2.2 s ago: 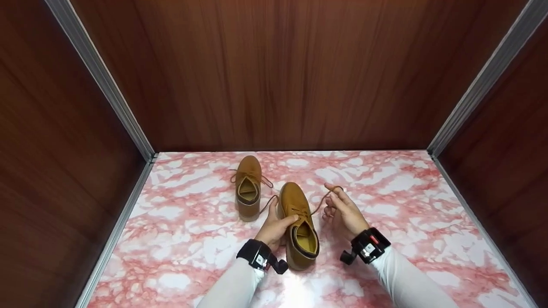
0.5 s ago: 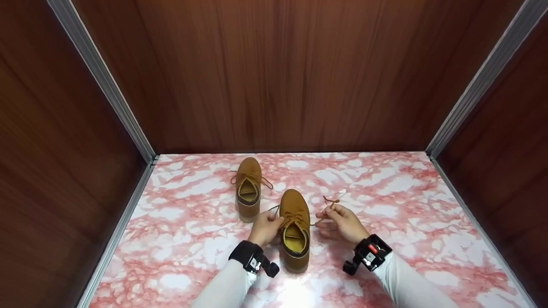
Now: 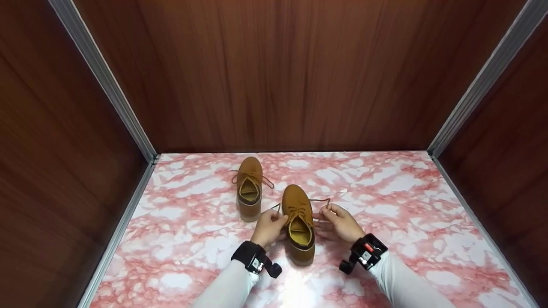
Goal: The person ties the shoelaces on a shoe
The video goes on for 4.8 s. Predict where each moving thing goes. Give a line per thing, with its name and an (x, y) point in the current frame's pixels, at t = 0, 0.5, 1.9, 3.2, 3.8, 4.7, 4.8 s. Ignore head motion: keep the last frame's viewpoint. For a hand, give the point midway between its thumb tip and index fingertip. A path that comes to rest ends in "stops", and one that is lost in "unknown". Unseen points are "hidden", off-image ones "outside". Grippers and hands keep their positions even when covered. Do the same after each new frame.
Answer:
brown shoelace: (298, 212) (300, 210) (309, 206) (307, 198) (308, 205) stops
left hand: (289, 216) (284, 196) (310, 184) (312, 202) (304, 199) stops
right hand: (325, 209) (339, 194) (340, 181) (308, 170) (313, 166) (321, 199) (318, 203)

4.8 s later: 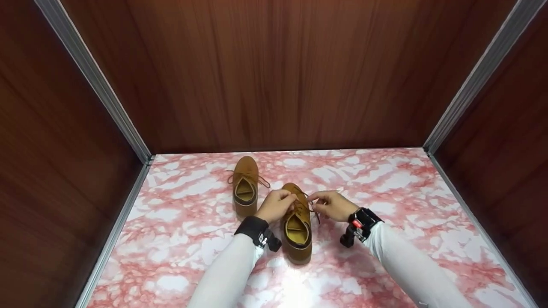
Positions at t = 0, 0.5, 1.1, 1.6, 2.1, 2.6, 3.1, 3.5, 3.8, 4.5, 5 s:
right hand: (314, 202) (312, 218) (316, 216) (329, 214) (328, 205) (319, 197) (310, 193) (306, 198) (305, 202) (305, 208) (314, 197)

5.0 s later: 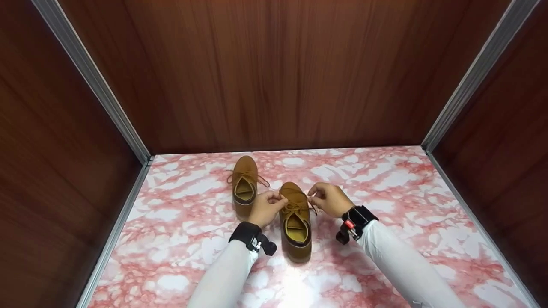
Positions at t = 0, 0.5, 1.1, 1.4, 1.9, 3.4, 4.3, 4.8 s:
left hand: (290, 198) (291, 198) (292, 199) (291, 199) (291, 197) (280, 175) (278, 181) (280, 183)
right hand: (313, 196) (321, 195) (314, 205) (317, 200) (329, 177) (321, 176) (319, 175) (310, 163)

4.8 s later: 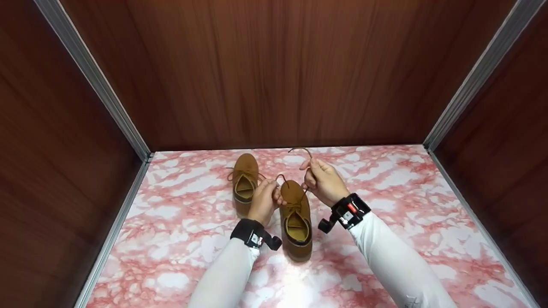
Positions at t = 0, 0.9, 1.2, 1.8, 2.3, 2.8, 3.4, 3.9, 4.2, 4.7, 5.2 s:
brown shoelace: (296, 204) (296, 208) (296, 210) (296, 210) (296, 209) (296, 209) (297, 208) (294, 208) (293, 207) (284, 204) (280, 205)
left hand: (281, 181) (271, 188) (273, 194) (274, 192) (277, 184) (280, 188) (283, 195) (281, 213) (282, 218) stops
right hand: (312, 161) (335, 173) (334, 182) (330, 179) (328, 180) (328, 178) (325, 177) (311, 171) (300, 171) (299, 182) (292, 206)

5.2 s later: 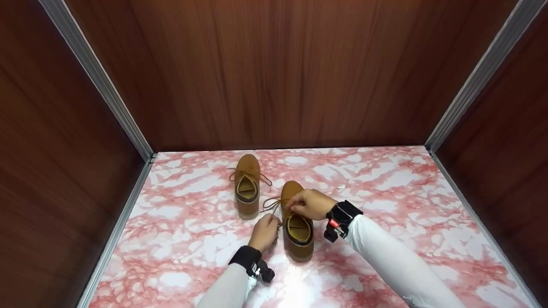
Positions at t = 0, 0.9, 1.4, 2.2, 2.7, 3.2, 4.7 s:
left hand: (283, 219) (282, 216) (281, 214) (285, 212) (284, 207) (282, 206) (279, 197)
right hand: (293, 206) (296, 219) (298, 210) (305, 199) (304, 199) (304, 198) (306, 191)

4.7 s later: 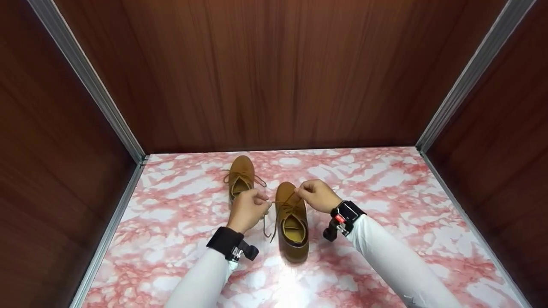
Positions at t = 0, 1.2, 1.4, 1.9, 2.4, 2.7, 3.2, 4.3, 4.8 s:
brown shoelace: (283, 205) (291, 213) stops
left hand: (274, 199) (288, 210) (286, 204) (296, 203) (294, 203) (291, 204) (287, 201) (284, 205) (284, 206)
right hand: (301, 192) (303, 193) (301, 192) (303, 190) (302, 189) (306, 187) (301, 209) (305, 213) (311, 209)

